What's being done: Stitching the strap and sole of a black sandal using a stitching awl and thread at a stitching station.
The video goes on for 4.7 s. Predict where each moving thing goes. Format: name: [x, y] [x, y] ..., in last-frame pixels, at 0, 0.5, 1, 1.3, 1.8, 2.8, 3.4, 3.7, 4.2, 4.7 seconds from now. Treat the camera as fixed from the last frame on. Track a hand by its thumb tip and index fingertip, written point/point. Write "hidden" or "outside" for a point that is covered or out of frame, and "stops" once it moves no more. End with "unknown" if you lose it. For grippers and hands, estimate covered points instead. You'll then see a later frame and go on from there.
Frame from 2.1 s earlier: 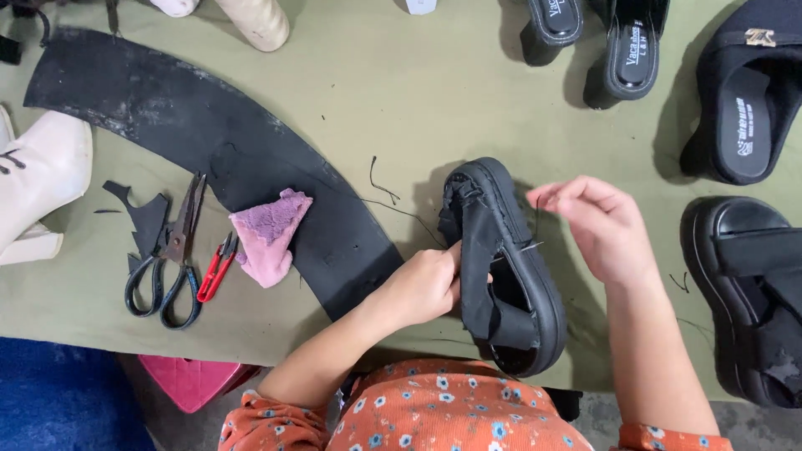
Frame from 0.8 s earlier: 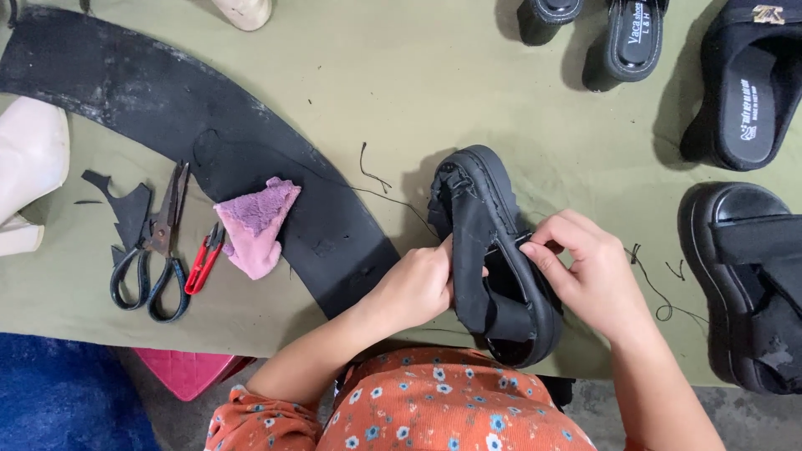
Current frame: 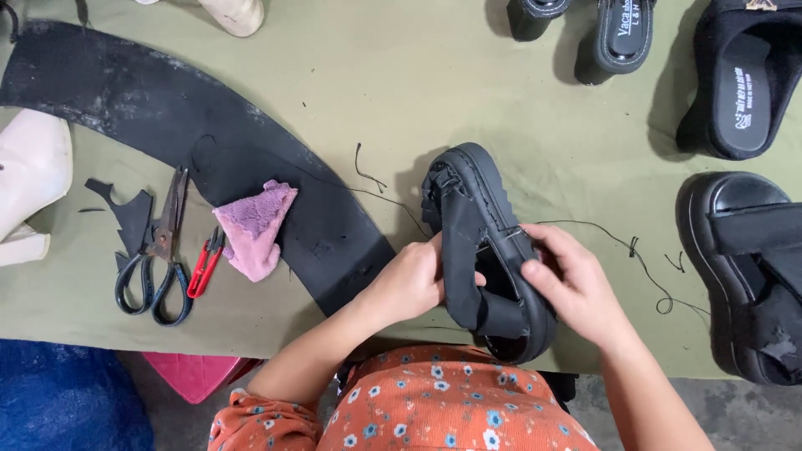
black strappy platform sandal: [491, 253] [486, 265] [483, 283] [477, 288] [484, 293] [505, 241] [502, 242] [505, 243] [506, 248] [509, 242]
wooden-handled stitching awl: [449, 254] [456, 273] [448, 294] [445, 300] [448, 303] [485, 258] [478, 249] [484, 251] [469, 239] [454, 216]
long black thread: [570, 223] [570, 223] [570, 223] [570, 223] [570, 223] [570, 223] [570, 223] [570, 223] [631, 277] [631, 271]
left hand: [469, 268]/[464, 262] [474, 286]/[465, 267] [440, 310]/[448, 309] [437, 317]/[451, 291] [448, 317]/[467, 287] [495, 265]/[509, 224] [478, 252]/[503, 222] [486, 261]/[501, 223] [473, 228]/[475, 232] [468, 211]/[470, 220]
right hand: [524, 263]/[520, 227] [487, 305]/[501, 271] [495, 314]/[496, 290] [492, 318]/[491, 284] [492, 320]/[497, 279] [506, 272]/[557, 201] [524, 240]/[540, 222] [527, 236]/[579, 205] [523, 231]/[531, 214] [522, 227]/[526, 220]

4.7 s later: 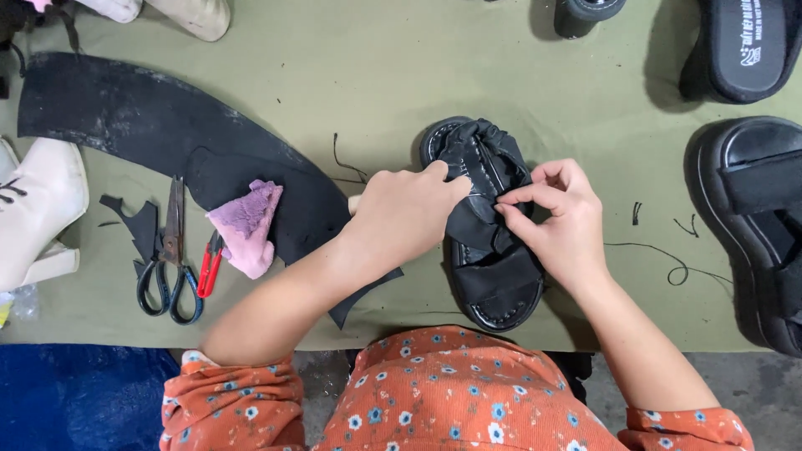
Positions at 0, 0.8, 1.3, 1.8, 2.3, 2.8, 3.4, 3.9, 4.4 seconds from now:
wooden-handled stitching awl: [426, 200] [447, 177] [403, 139] [37, 332] [467, 233] [451, 232] [458, 226] [447, 222] [449, 223]
long black thread: [620, 244] [614, 239] [621, 237] [555, 195] [562, 212] [562, 212] [551, 215] [550, 203] [574, 240]
left hand: [439, 195]/[444, 204] [460, 188]/[461, 190] [423, 140]/[443, 144] outside/[7, 222] [488, 238]/[483, 209] [469, 233]/[467, 214] [465, 217]/[461, 223] [483, 193]/[496, 201] [494, 173]/[492, 193]
right hand: [505, 205]/[507, 197] [511, 195]/[514, 191] [511, 194]/[514, 189] [567, 204]/[565, 170] [549, 229]/[546, 224] [565, 238]/[557, 218] [548, 215]/[553, 216] [585, 209]/[565, 223] [668, 231]/[658, 260]

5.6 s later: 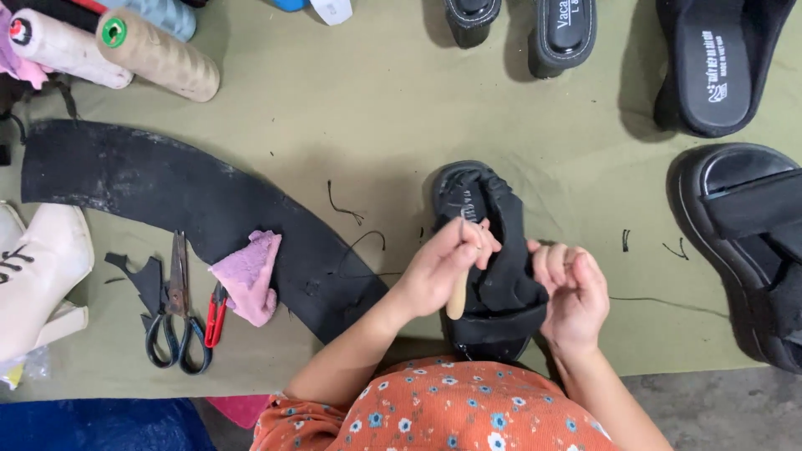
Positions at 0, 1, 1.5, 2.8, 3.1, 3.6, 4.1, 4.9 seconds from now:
black strappy platform sandal: [491, 263] [491, 263] [495, 276] [457, 273] [466, 276] [474, 275] [471, 268] [480, 264]
wooden-handled stitching awl: [462, 276] [503, 271] [477, 265] [398, 270] [403, 274] [416, 277] [419, 294] [420, 277]
long black thread: [551, 273] [595, 318] [614, 324] [477, 291] [477, 291] [477, 291] [510, 301] [604, 332]
left hand: [473, 248]/[480, 259] [514, 273]/[515, 294] [501, 285]/[488, 275] [424, 264]/[410, 264] [427, 268]/[417, 263] [436, 265]/[424, 262] [443, 270]/[440, 263] [435, 266]/[425, 259]
right hand: [582, 258]/[571, 287] [666, 332]/[670, 366] [715, 380]/[709, 399] [445, 339]/[489, 256] [460, 327]/[496, 254] [508, 320]/[515, 265] [457, 393]/[458, 399] [472, 415]/[499, 411]

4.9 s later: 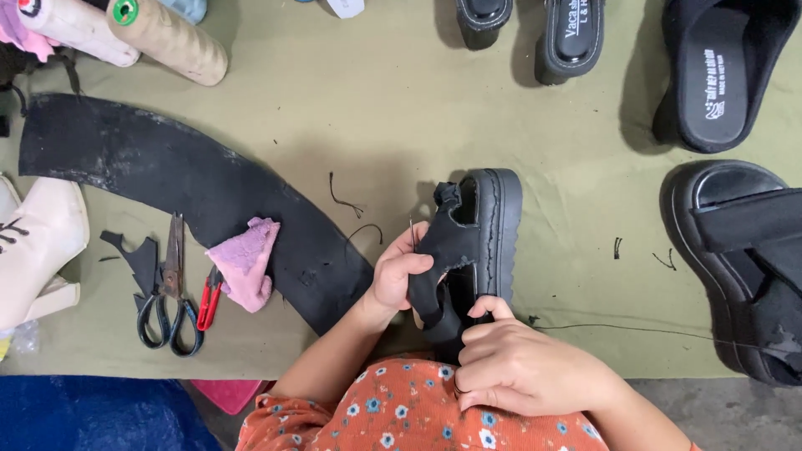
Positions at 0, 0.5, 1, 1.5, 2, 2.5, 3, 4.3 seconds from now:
black strappy platform sandal: [474, 261] [468, 267] [475, 270] [482, 272] [480, 270] [485, 268] [500, 264] [505, 269]
wooden-handled stitching awl: [415, 269] [412, 266] [419, 266] [426, 272] [427, 273] [417, 261] [238, 254] [465, 298]
long black thread: [589, 326] [537, 305] [637, 331] [602, 276] [602, 276] [611, 328] [389, 254] [394, 235]
left hand: [430, 259]/[420, 252] [430, 259]/[421, 252] [440, 257]/[428, 251] [453, 259]/[439, 254] [456, 261]/[438, 262] [443, 259]/[445, 271] [270, 236]/[262, 241] [479, 311]/[484, 312]
right hand: [458, 402]/[484, 401] [614, 392]/[584, 405] [795, 379]/[770, 371] [766, 309]/[762, 302] [502, 263]/[527, 241] [499, 275]/[563, 217] [560, 279]/[553, 244] [532, 297]/[547, 290]

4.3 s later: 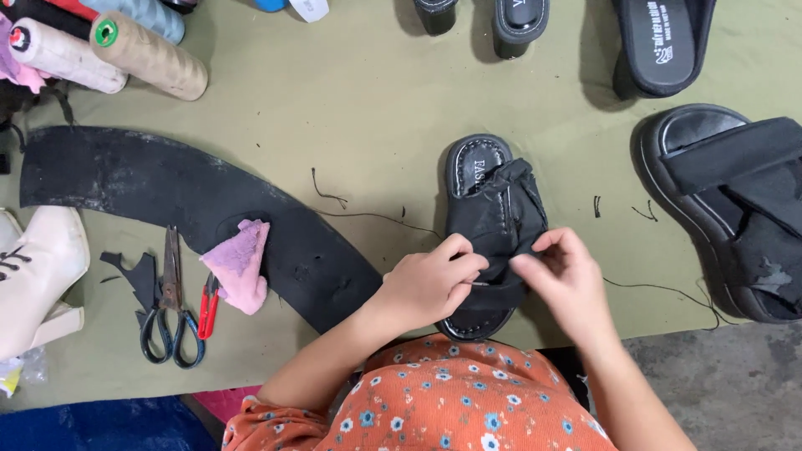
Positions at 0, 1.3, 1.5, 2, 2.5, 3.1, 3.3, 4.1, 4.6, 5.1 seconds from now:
black strappy platform sandal: [491, 236] [463, 238] stops
wooden-handled stitching awl: [454, 266] [420, 222] [455, 258] [338, 230] [435, 252] stops
long black thread: [382, 217] [382, 217] [382, 217] [369, 174] stops
left hand: [468, 277]/[473, 277] [426, 249]/[430, 214] [461, 272]/[469, 242] [370, 231]/[371, 186] [438, 264]/[445, 232] [434, 256]/[443, 236] [435, 258]/[444, 239] [431, 269]/[440, 243] [426, 264]/[438, 246] [420, 261]/[437, 243]
right hand: [521, 262]/[536, 254] [485, 271]/[482, 259] [484, 272]/[481, 260] [487, 269]/[491, 238] [480, 274]/[484, 250] [481, 273]/[481, 256] [481, 272]/[481, 257] [478, 272]/[481, 257] stops

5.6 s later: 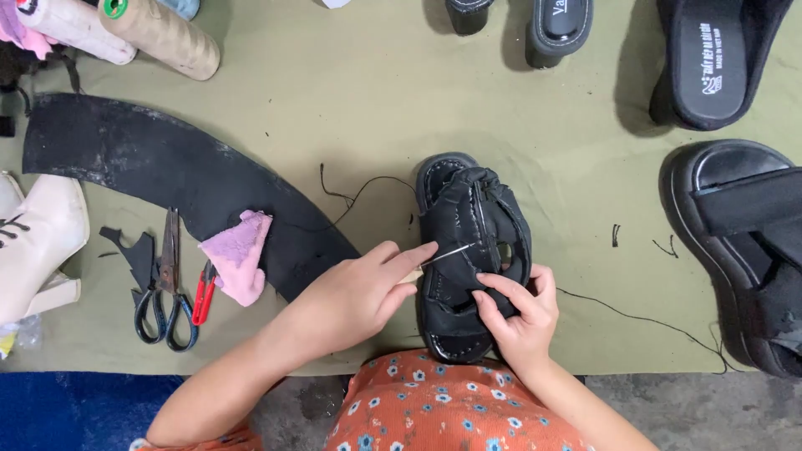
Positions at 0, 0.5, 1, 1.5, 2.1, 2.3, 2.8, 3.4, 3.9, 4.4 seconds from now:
wooden-handled stitching awl: [421, 266] [433, 272] [441, 272] [442, 273] [446, 273] [445, 275] [446, 270] [452, 266] [458, 264] [460, 258]
left hand: [412, 287]/[432, 248] [429, 287]/[445, 260] [433, 285]/[447, 265] [431, 287]/[451, 266] [433, 291]/[455, 269] [433, 287]/[458, 268] [447, 290]/[427, 288] [439, 288]/[437, 282] [437, 290]/[444, 268] [438, 279]/[442, 277]
right hand: [478, 291]/[484, 278] [454, 314]/[483, 278] [456, 308]/[477, 277] [455, 307]/[476, 277] [456, 309]/[476, 278] [457, 310]/[476, 278] [459, 308]/[475, 286] [462, 304]/[474, 284] stops

